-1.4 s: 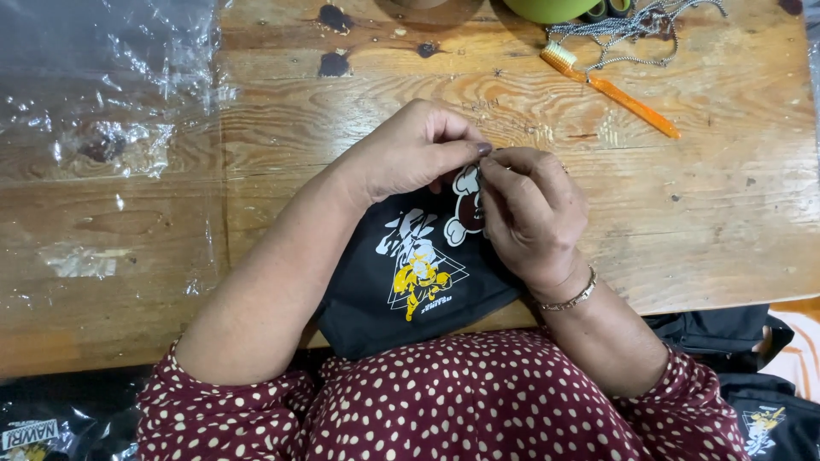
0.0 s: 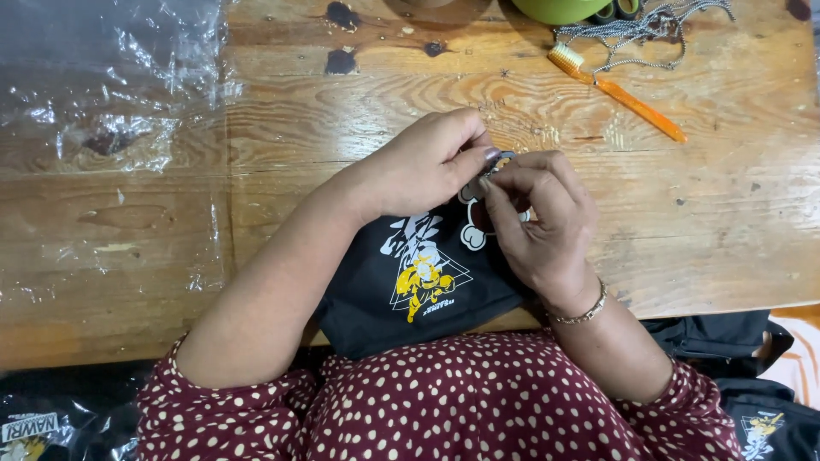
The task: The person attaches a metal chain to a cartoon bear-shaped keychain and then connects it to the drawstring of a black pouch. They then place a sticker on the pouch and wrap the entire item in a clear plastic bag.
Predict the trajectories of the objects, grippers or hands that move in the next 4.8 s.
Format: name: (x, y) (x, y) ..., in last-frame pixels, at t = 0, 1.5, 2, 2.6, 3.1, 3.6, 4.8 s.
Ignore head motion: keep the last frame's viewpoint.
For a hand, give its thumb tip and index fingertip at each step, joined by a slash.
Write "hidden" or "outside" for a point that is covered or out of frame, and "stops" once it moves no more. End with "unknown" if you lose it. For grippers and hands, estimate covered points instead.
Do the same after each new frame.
cartoon keychain tag with chain: (483, 215) (495, 211) (498, 221) (503, 210) (505, 211) (513, 215) (514, 210)
left hand: (485, 149)/(481, 160) (477, 149)/(487, 124) (491, 161)/(499, 143) (485, 157)/(495, 159) (485, 158)/(492, 162) (489, 161)/(482, 168) (495, 167)/(510, 151)
right hand: (487, 174)/(492, 178) (488, 163)/(495, 164) (486, 173)/(493, 167) (487, 167)/(495, 161) (489, 174)/(496, 169) (504, 160)/(513, 159) (509, 161)/(514, 155)

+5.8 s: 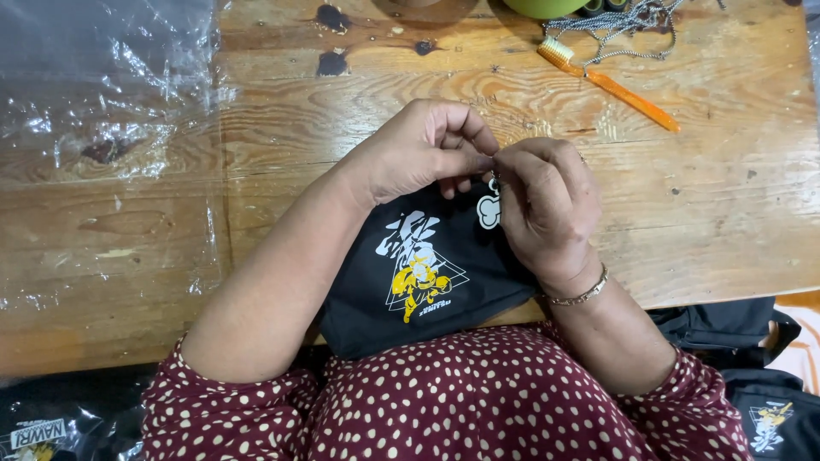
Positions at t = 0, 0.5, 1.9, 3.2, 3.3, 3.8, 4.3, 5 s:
black printed pouch: (419, 264) (419, 264) (419, 264) (419, 264) (419, 264) (420, 257) (416, 226) (420, 217)
cartoon keychain tag with chain: (496, 209) (501, 207) (489, 207) (496, 194) (495, 191) (505, 206) (498, 205) (518, 191)
left hand: (497, 168)/(498, 152) (494, 168)/(493, 155) (490, 151)/(488, 157) (469, 141)/(476, 138) (475, 167)/(469, 143) (435, 215)/(429, 185) (448, 164)/(461, 145) (525, 163)/(543, 129)
right hand: (502, 150)/(494, 157) (496, 158)/(502, 155) (495, 157)/(488, 164) (498, 188)/(520, 158) (501, 195)/(517, 182) (509, 227)/(536, 193) (520, 231)/(525, 255) (569, 170)/(580, 184)

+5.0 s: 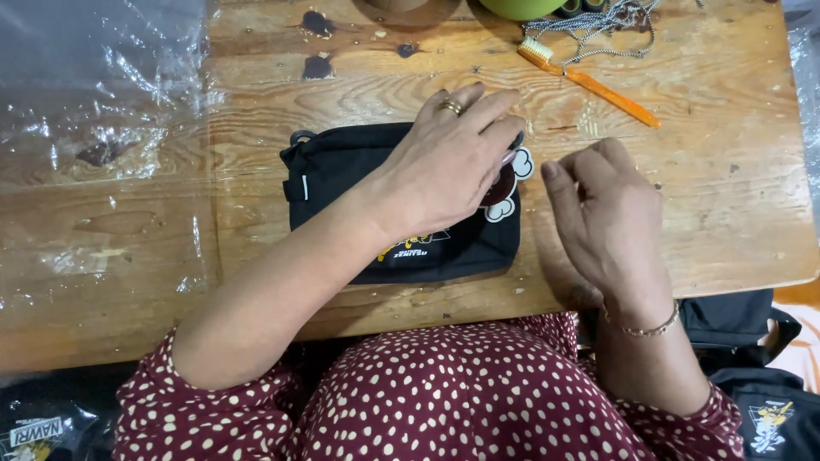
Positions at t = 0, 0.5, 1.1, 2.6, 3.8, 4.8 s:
black printed pouch: (400, 211) (399, 219) (399, 219) (429, 163) (436, 147) (436, 147)
cartoon keychain tag with chain: (500, 187) (489, 188) (524, 121) stops
left hand: (503, 158)/(521, 124) (509, 138)/(497, 148) (460, 152)/(452, 105) (428, 178)/(424, 117) (412, 129)/(414, 125) (425, 112)/(426, 115)
right hand: (548, 165)/(560, 179) (516, 130)/(504, 127) (546, 116)/(535, 113) (430, 258)/(419, 214) (564, 14)/(546, 6) outside

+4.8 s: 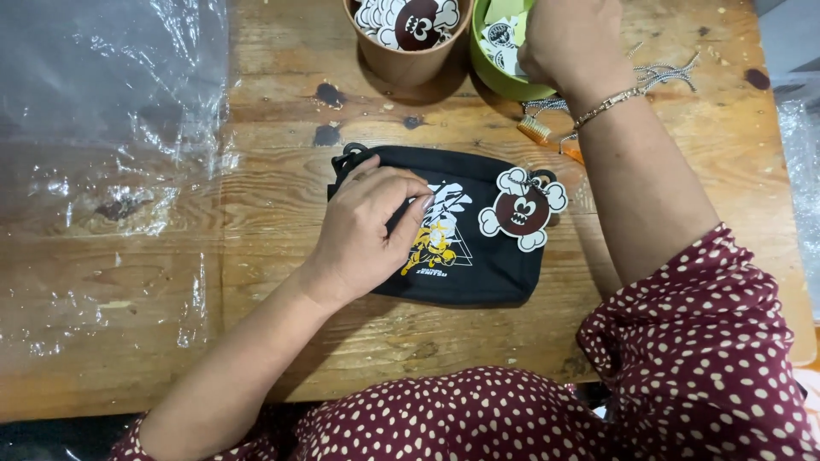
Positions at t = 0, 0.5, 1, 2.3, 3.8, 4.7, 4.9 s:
white square logo sticker: hidden (535, 26) (546, 46) (374, 293) (350, 282) (341, 276) (344, 268)
left hand: (425, 199)/(426, 201) (428, 201)/(429, 200) (422, 201)/(424, 202) (395, 254)/(406, 255) (400, 293)/(404, 249) (364, 254)/(369, 229) (352, 240)/(335, 200)
right hand: (551, 45)/(547, 48) (556, 11)/(563, 37) (554, 20)/(544, 7) (419, 255)/(409, 244) (432, 276)/(435, 272) (398, 267)/(396, 258) (394, 257)/(389, 247)

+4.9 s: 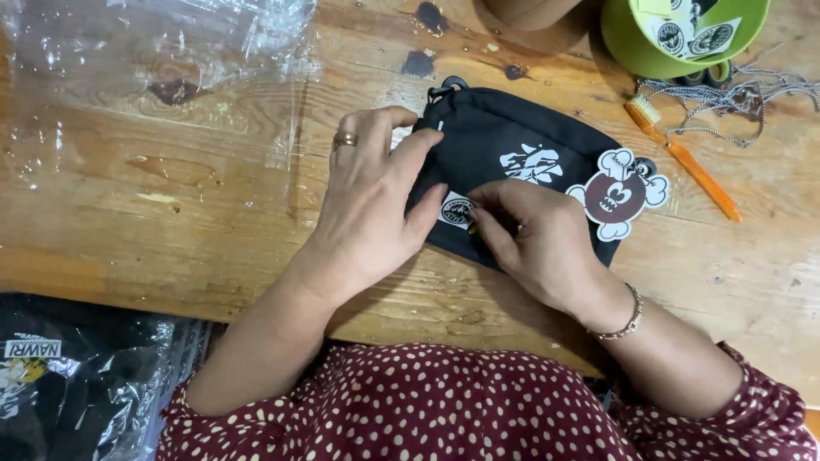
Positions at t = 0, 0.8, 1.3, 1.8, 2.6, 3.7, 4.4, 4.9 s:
black printed pouch: (515, 174) (515, 174) (515, 174) (529, 203) (519, 220) (530, 233) stops
white square logo sticker: (459, 211) (483, 227) (478, 230) (485, 212) stops
clear plastic bag: (154, 102) (154, 102) (154, 102) (154, 102) (154, 102) (324, 106) (363, 112) (435, 153)
left hand: (442, 184)/(435, 134) (464, 213)/(447, 149) (467, 229)/(444, 150) (469, 179)/(450, 142) (377, 159)/(342, 102) (433, 245)/(426, 115) (455, 138)/(457, 147) (480, 127)/(478, 121)
right hand: (476, 213)/(471, 201) (503, 220)/(500, 216) (489, 235)/(506, 222) (568, 175)/(568, 147) (549, 186)/(546, 164) (548, 175)/(562, 123) (480, 245)/(534, 125) (539, 189)/(531, 151)

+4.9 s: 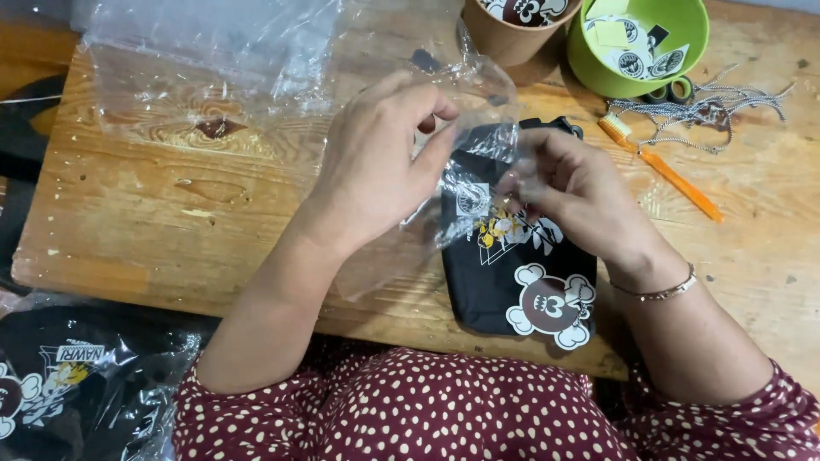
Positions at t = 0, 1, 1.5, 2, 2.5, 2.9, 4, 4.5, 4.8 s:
black printed pouch: (519, 230) (519, 230) (519, 230) (519, 230) (519, 230) (519, 230) (564, 258) (643, 361) (584, 343)
clear plastic bag: (416, 147) (379, 133) (383, 148) (403, 167) (411, 160) (414, 135) (438, 135) (403, 170) (362, 172)
left hand: (456, 131)/(454, 126) (442, 197)/(444, 193) (446, 153)/(453, 157) (435, 252)/(432, 178) (412, 207)/(417, 207) (384, 133)/(387, 116) (415, 131)/(413, 102) (461, 185)/(477, 162) (493, 223)/(514, 184)
right hand: (517, 188)/(508, 156) (523, 154)/(526, 98) (487, 195)/(484, 157) (517, 141)/(505, 140) (525, 140)/(520, 129) (542, 152)/(539, 128) (611, 244)/(615, 223) (709, 333)/(700, 295) (641, 317)/(636, 286)

